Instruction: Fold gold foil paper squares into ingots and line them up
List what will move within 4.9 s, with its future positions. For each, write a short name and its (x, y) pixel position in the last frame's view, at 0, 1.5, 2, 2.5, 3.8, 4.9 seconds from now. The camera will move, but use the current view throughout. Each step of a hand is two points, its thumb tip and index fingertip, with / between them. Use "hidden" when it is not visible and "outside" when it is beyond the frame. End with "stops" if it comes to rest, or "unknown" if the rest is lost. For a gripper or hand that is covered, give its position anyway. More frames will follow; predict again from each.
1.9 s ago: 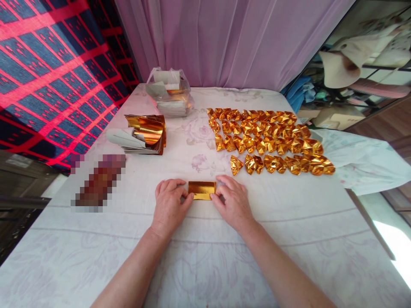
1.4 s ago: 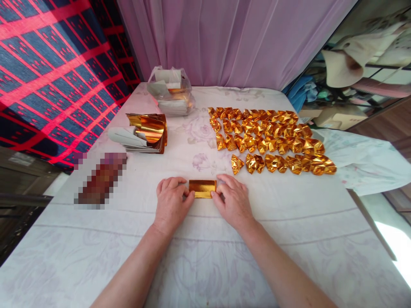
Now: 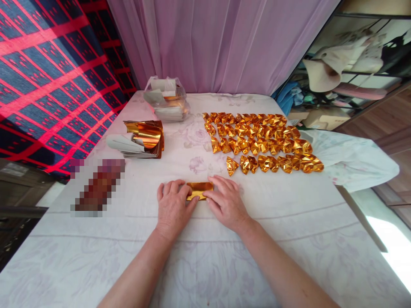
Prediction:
left hand: (195, 195)/(190, 195) (195, 195)/(190, 195) (194, 196)/(190, 196) (192, 195)/(189, 196) (197, 194)/(189, 196) (186, 198)/(191, 197)
right hand: (209, 196)/(204, 195) (209, 195)/(206, 196) (204, 196)/(204, 197) (208, 197)/(205, 199) (202, 214)/(202, 194) (212, 212)/(207, 197)

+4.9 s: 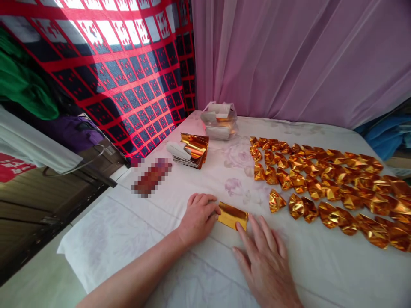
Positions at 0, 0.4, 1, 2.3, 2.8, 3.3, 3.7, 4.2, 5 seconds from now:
left hand: (215, 215)/(220, 216) (216, 214)/(220, 216) (216, 214)/(220, 215) (216, 213)/(219, 213) (221, 232)/(234, 226) (207, 222)/(217, 220) (215, 219)/(218, 212) (215, 220)/(217, 221) (215, 214)/(216, 215)
right hand: (240, 244)/(238, 224) (230, 247)/(225, 224) (238, 252)/(236, 228) (227, 243)/(229, 220) (231, 247)/(233, 223) (232, 246)/(233, 223) (235, 243)/(234, 225) (243, 241)/(237, 222) (245, 226)/(241, 222)

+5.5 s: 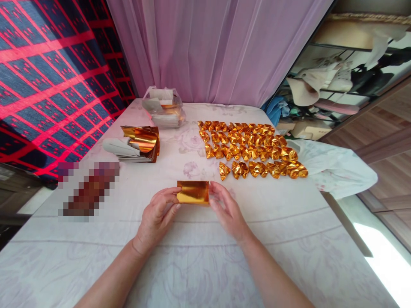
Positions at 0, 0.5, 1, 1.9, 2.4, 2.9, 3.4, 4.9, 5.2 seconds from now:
gold foil paper square: (193, 192) (199, 199) (197, 207) (203, 203) (203, 203) (203, 202) (203, 198) stops
left hand: (176, 203)/(178, 204) (181, 206)/(182, 208) (182, 206)/(179, 197) (185, 209)/(190, 201) (198, 228)/(200, 207) (198, 224)/(201, 207) (195, 220)/(201, 201) (207, 240)/(207, 211) (207, 239)/(206, 211)
right hand: (210, 200)/(209, 184) (210, 197)/(207, 199) (211, 196)/(210, 206) (213, 198)/(211, 192) (215, 197)/(212, 186) (207, 221)/(205, 208) (210, 204)/(209, 206) (211, 200)/(212, 201) (211, 200)/(212, 201)

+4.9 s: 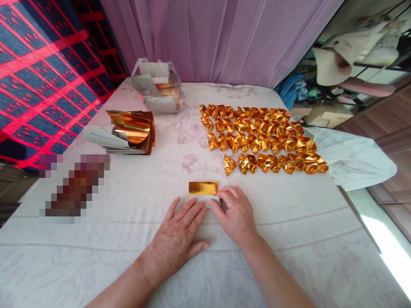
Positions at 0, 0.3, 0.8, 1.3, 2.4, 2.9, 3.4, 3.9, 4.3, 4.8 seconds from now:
left hand: (208, 242)/(208, 210) (209, 242)/(207, 210) (208, 241)/(208, 209) (210, 240)/(208, 208) (210, 237)/(207, 209) (210, 238)/(209, 210) (207, 238)/(207, 210) (196, 235)/(197, 210) (189, 233)/(191, 210) (192, 229)/(191, 213)
right hand: (214, 198)/(214, 199) (213, 198)/(215, 199) (213, 198)/(215, 199) (213, 198)/(216, 192) (214, 203)/(215, 201) (219, 204)/(217, 201) (219, 203)/(216, 199) (219, 203)/(216, 200) (219, 202)/(216, 200) (203, 203)/(215, 199)

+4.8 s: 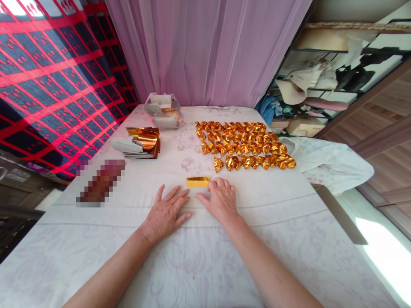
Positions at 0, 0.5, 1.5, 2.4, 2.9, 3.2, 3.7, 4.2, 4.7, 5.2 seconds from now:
left hand: (190, 213)/(188, 202) (192, 211)/(188, 200) (189, 195)/(190, 188) (189, 196)/(191, 189) (193, 198)/(192, 188) (188, 191)/(191, 189) (185, 193)/(183, 183) (184, 193)/(183, 191) (186, 191)/(185, 193) (195, 195)/(195, 195)
right hand: (198, 194)/(208, 191) (211, 194)/(210, 191) (211, 193)/(210, 192) (211, 193)/(208, 186) (213, 195)/(208, 193) (212, 200)/(208, 198) (208, 199)/(208, 203) (207, 201)/(208, 203) (207, 200)/(200, 194) (201, 202)/(197, 194)

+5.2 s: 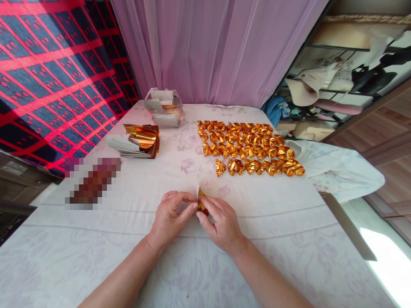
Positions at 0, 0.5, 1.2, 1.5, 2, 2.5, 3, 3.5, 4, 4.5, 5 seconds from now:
left hand: (194, 202)/(194, 202) (189, 199)/(191, 195) (189, 198)/(187, 202) (185, 197)/(183, 190) (199, 212)/(204, 202) (202, 217)/(203, 202) (200, 217)/(202, 202) (203, 220)/(204, 203) (200, 210)/(199, 210) (192, 199)/(198, 195) (194, 205)/(201, 200)
right hand: (200, 210)/(196, 201) (214, 202)/(211, 209) (212, 198)/(211, 205) (216, 197)/(215, 204) (215, 197)/(214, 197) (218, 198)/(210, 196) (223, 205)/(209, 200) (217, 214)/(208, 207) (216, 208)/(211, 207) (216, 198)/(216, 206) (215, 196)/(217, 205)

